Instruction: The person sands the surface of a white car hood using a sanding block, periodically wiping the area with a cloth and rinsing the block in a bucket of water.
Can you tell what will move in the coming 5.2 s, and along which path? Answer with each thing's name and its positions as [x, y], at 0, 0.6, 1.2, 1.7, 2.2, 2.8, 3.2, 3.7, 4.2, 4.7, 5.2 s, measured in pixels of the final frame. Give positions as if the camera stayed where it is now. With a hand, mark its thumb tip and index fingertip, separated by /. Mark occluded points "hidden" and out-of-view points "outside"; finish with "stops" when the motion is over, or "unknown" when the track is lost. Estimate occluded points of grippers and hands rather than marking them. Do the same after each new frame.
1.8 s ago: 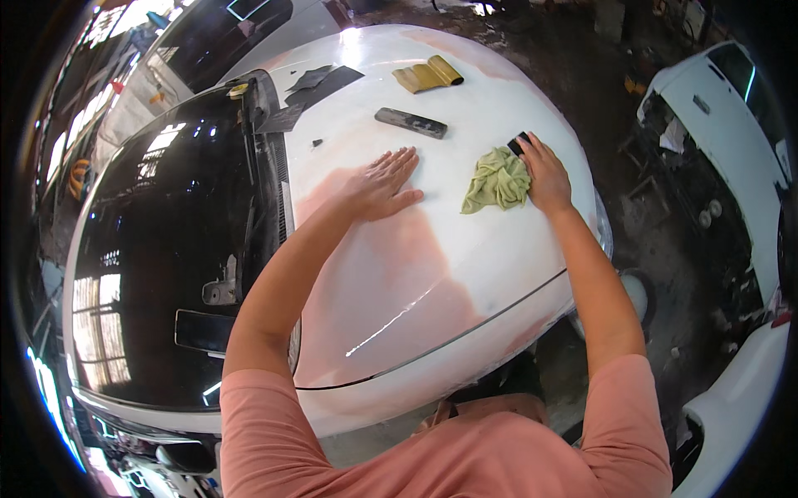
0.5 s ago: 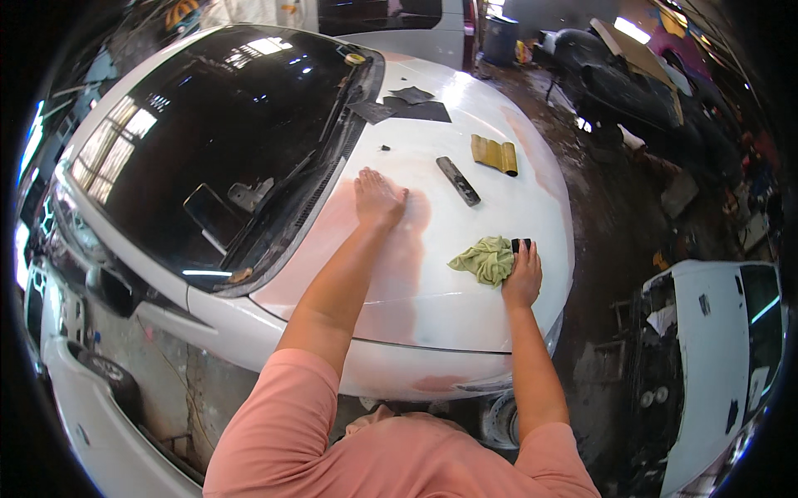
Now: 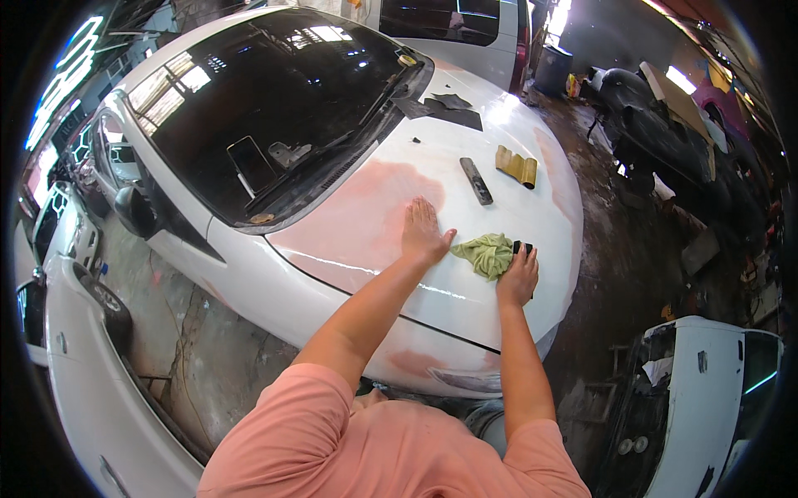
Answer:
left hand: [452, 229]/[426, 202] [455, 259]/[435, 236] [408, 184]/[378, 163] [431, 209]/[403, 185] [427, 253]/[416, 220] [450, 176]/[441, 154] [436, 208]/[428, 181] [413, 251]/[406, 216] [393, 225]/[386, 193] [425, 178]/[414, 153] [397, 230]/[389, 197]

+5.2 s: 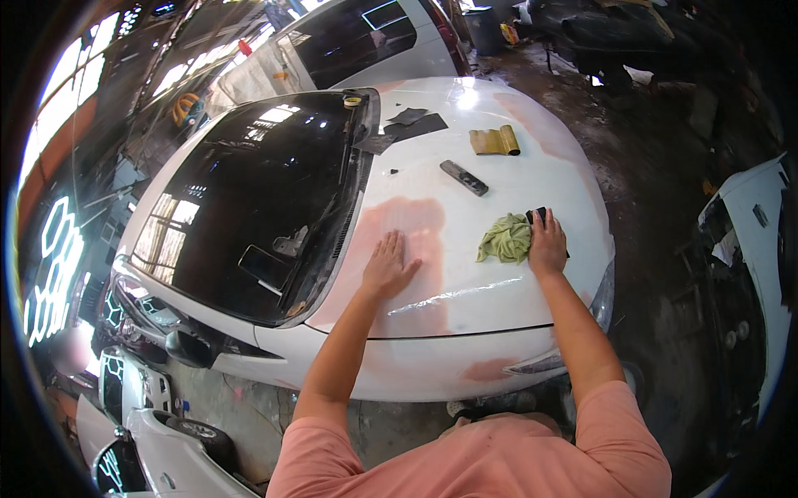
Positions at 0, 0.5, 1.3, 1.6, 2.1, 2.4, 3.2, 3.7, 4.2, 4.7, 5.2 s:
creased black sandpaper sheet: [537, 217] [536, 217] [539, 216] [538, 215] [541, 216] [546, 217] [461, 245] stops
left hand: [417, 260]/[397, 235] [416, 312]/[394, 278] [415, 266]/[392, 242] [422, 296]/[396, 268] [430, 336]/[405, 301] [429, 348]/[422, 317] [403, 353]/[405, 335] [352, 350]/[352, 335] [374, 322]/[373, 283] [406, 307]/[397, 267] [395, 340]/[389, 303]
right hand: [534, 229]/[536, 211] [534, 227]/[536, 211] [538, 226]/[540, 212] [539, 225]/[541, 210] [545, 231]/[547, 212] [552, 234]/[554, 212] [395, 251]/[402, 226] [371, 294]/[384, 259] [390, 343]/[395, 310] [501, 282]/[516, 265] [516, 252]/[528, 233]

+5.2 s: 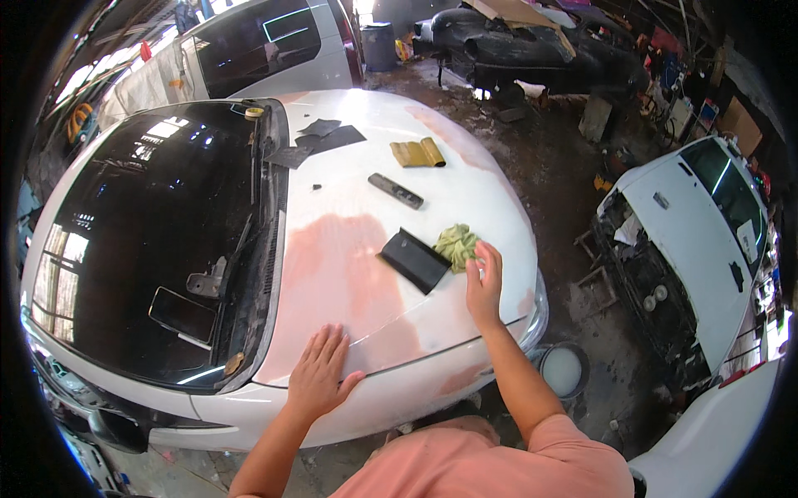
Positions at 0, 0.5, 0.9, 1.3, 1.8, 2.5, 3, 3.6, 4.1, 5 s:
yellow-backed black sandpaper sheet: [416, 153] [416, 153] [406, 160] [426, 151] [411, 334] [420, 485] [416, 495] outside [399, 478] [403, 458]
long dark gray sanding block: [395, 190] [395, 190] [395, 190] [395, 190] [395, 190] [395, 190] [395, 190] [395, 190] [395, 190] [391, 175]
left hand: [362, 376]/[342, 336] [342, 367]/[319, 340] [341, 371]/[317, 343] [353, 361]/[326, 339] [368, 377]/[369, 360] [387, 477]/[380, 466] [406, 475]/[400, 465] [391, 478]/[393, 476] [399, 472]/[388, 453] [387, 462]/[379, 451]
right hand: [466, 261]/[474, 241] [424, 162]/[426, 158] [424, 171]/[433, 166] [440, 157]/[445, 156] [442, 326]/[424, 316] [446, 447]/[432, 441] [430, 479]/[431, 470] [435, 481]/[421, 467] [423, 488]/[407, 471] [398, 186]/[399, 175]

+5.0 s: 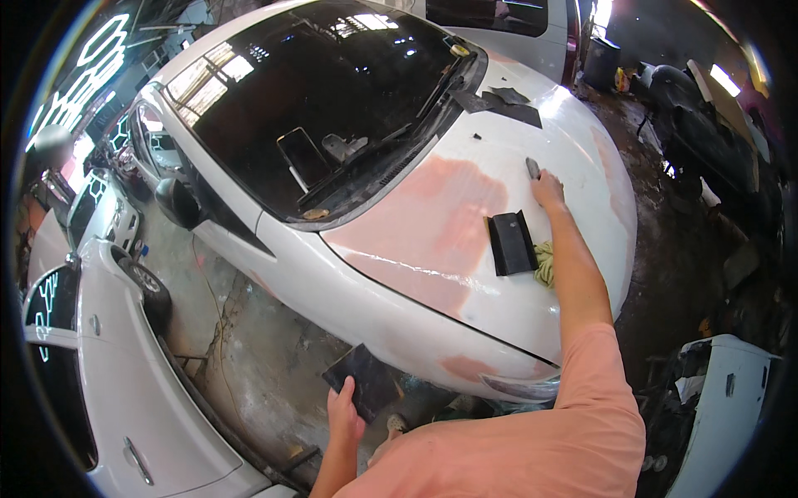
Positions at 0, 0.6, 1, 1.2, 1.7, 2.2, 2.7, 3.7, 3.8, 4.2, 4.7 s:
green cloth: [545, 263] [545, 263] [545, 263] [545, 263] [545, 263] [545, 263] [545, 263] [545, 263] [545, 263] [545, 263] [581, 254]
yellow-backed black sandpaper sheet: [364, 380] [409, 338] [364, 368] [338, 385] [295, 422] [282, 409] [279, 413] [465, 417] [487, 419] [532, 444] [546, 444]
long dark gray sanding block: [534, 169] [411, 340] [367, 370] [332, 384] [294, 428] [281, 413] [278, 416] [463, 415] [485, 417] [531, 444] [545, 444]
left hand: [351, 375]/[353, 363] [393, 338]/[411, 331] [358, 367]/[366, 355] [329, 385]/[334, 372] [284, 420]/[284, 412] [272, 407]/[273, 397] [270, 410]/[273, 397] [464, 414]/[466, 417] [479, 422]/[478, 424] [547, 310]/[554, 270] [583, 249]/[572, 238]
right hand: [534, 181]/[540, 174] [411, 370]/[424, 340] [385, 379]/[393, 350] [398, 281]/[422, 251] [429, 170]/[453, 158] [396, 216]/[426, 200] [373, 256]/[403, 234] [459, 443]/[483, 427] [476, 446]/[502, 432] [529, 444]/[533, 443] [517, 436]/[518, 435]

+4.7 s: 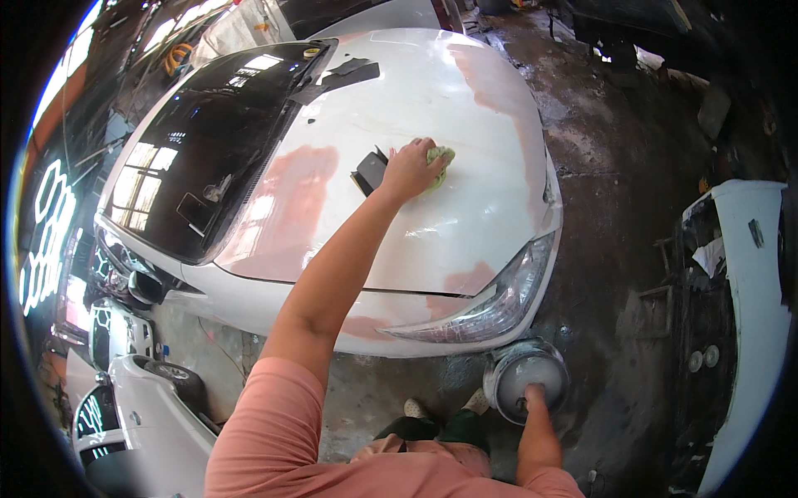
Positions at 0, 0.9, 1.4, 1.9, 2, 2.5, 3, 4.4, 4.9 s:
green cloth: [438, 163] [233, 236] [235, 239] [217, 203] [230, 198] [220, 261] [218, 264] [220, 255] [220, 255]
yellow-backed black sandpaper sheet: [541, 387] [566, 378] [269, 222] [271, 241] [267, 240] [248, 235] [258, 244] [253, 218] [249, 210]
long dark gray sanding block: [541, 387] [566, 378] [269, 222] [271, 241] [267, 240] [248, 235] [258, 244] [253, 218] [249, 210]
left hand: [441, 157]/[430, 152] [238, 231]/[233, 217] [246, 240]/[237, 233] [228, 205]/[231, 200] [237, 203]/[240, 199] [231, 266]/[223, 252] [227, 269]/[218, 252] [232, 256]/[220, 246] [233, 254]/[222, 247]
right hand: [525, 382]/[530, 381] [566, 373]/[562, 371] [278, 228]/[273, 214] [280, 240]/[270, 232] [264, 239]/[254, 231] [266, 232]/[253, 227] [268, 241]/[257, 234] [262, 228]/[257, 215] [261, 223]/[257, 211]

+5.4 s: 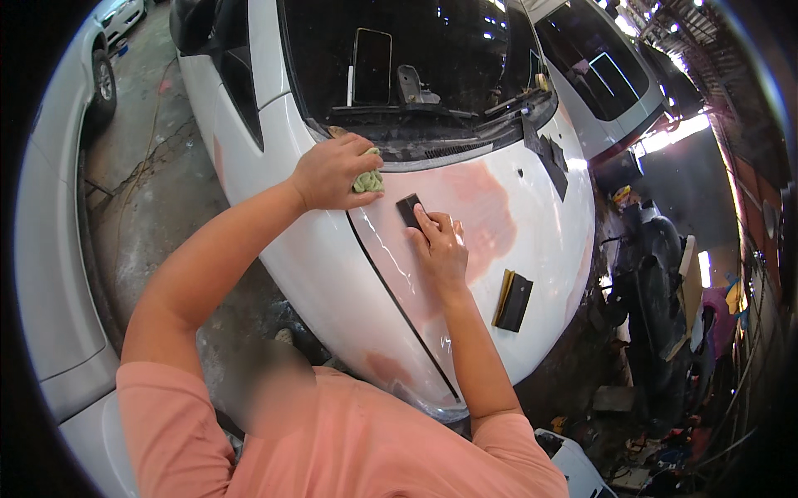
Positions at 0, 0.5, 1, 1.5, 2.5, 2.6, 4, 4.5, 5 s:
green cloth: [368, 178] [372, 180] [364, 178] [442, 189] [369, 185] [368, 184] [369, 187] [364, 181] [363, 183]
yellow-backed black sandpaper sheet: [410, 210] [433, 187] [430, 170] [432, 169] [436, 168] [435, 169] [434, 235] [425, 203] [420, 212]
long dark gray sanding block: [410, 210] [433, 187] [430, 170] [432, 169] [436, 168] [435, 169] [434, 235] [425, 203] [420, 212]
left hand: [376, 193]/[376, 166] [378, 195]/[377, 166] [367, 191]/[371, 170] [455, 189]/[463, 181] [374, 196]/[386, 164] [374, 196]/[386, 164] [374, 195]/[385, 166] [367, 193]/[379, 164] [365, 195]/[379, 164]
right hand: [414, 221]/[420, 203] [432, 214]/[437, 195] [429, 198]/[434, 182] [410, 212]/[419, 202] [430, 185]/[442, 174] [431, 183]/[443, 172] [438, 253]/[441, 236] [429, 220]/[435, 202] [426, 232]/[425, 209]

